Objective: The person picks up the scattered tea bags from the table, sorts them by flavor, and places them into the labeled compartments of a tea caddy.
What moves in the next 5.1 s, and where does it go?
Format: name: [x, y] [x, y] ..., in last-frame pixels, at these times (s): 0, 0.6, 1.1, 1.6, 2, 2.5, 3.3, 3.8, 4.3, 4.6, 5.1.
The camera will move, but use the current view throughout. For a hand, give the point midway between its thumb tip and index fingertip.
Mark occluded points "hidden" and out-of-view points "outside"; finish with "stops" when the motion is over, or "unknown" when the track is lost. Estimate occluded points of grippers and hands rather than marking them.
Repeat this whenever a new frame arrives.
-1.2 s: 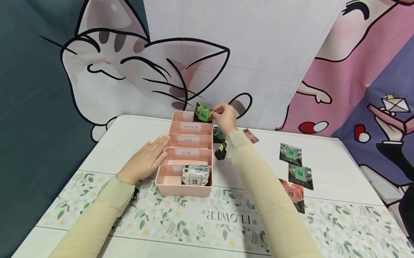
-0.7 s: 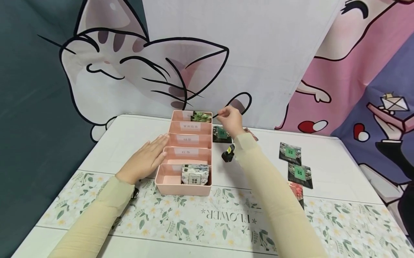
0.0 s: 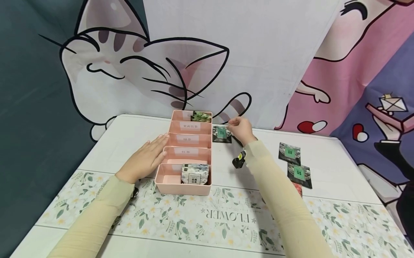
green tea bag with white flowers: [222, 134] [222, 134] [220, 134] [220, 134] [220, 133] [221, 133] [225, 126] [227, 121] [226, 116] [221, 114] [211, 111]
right hand: [228, 125] [231, 130] [228, 131] [228, 130] [227, 132] [229, 132] [234, 126] [236, 121] [236, 116] [231, 114] [221, 112]

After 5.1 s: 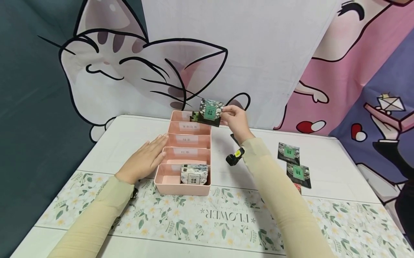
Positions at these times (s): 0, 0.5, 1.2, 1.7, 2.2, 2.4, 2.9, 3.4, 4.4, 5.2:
green tea bag with white flowers: [210, 112] [200, 113] [195, 120] [195, 122] [193, 125] stops
right hand: [220, 112] [210, 115] [204, 122] [203, 122] [203, 123] [203, 123] [203, 123] [215, 123] [250, 129] [249, 141]

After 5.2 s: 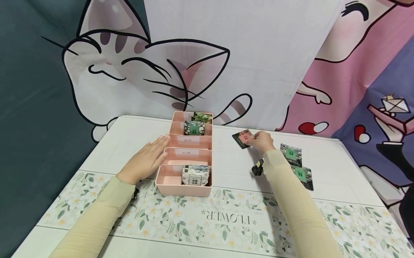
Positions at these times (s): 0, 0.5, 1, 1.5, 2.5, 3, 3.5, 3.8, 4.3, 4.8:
red and black tea bag: [245, 138] [244, 138] [241, 135] [239, 135] [233, 128] [223, 128] [207, 135] [198, 140] [199, 148] [199, 155]
right hand: [251, 142] [252, 139] [251, 131] [247, 129] [246, 124] [238, 124] [220, 130] [210, 135] [208, 141] [211, 143]

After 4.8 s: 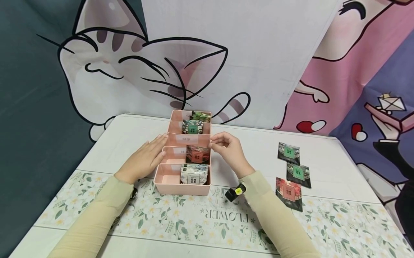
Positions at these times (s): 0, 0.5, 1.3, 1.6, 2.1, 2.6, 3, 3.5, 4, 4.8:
red and black tea bag: [289, 193] [289, 193] [289, 193] [289, 193] [289, 193] [290, 195] [289, 195] [287, 197] [278, 193] [264, 173]
right hand: [210, 142] [224, 149] [266, 166] [281, 174] [297, 185] [298, 194] [295, 194] [293, 193] [286, 188] [272, 166]

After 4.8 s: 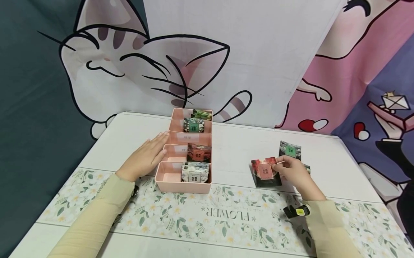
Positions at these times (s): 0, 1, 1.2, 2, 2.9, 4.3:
red and black tea bag: [266, 172] [245, 150] [242, 146] [217, 136] [201, 145] [198, 153]
right hand: [273, 165] [258, 150] [255, 146] [231, 137] [213, 145] [246, 143]

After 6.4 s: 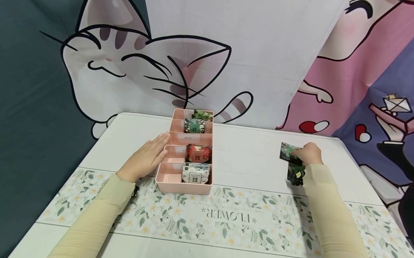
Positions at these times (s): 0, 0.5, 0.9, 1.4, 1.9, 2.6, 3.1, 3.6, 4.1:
green and black tea bag: [291, 153] [291, 153] [289, 152] [284, 148] [272, 142] [254, 135] [242, 126] [228, 119] [214, 118]
right hand: [299, 152] [303, 150] [301, 147] [294, 141] [284, 137] [267, 132] [255, 124] [242, 118] [226, 116]

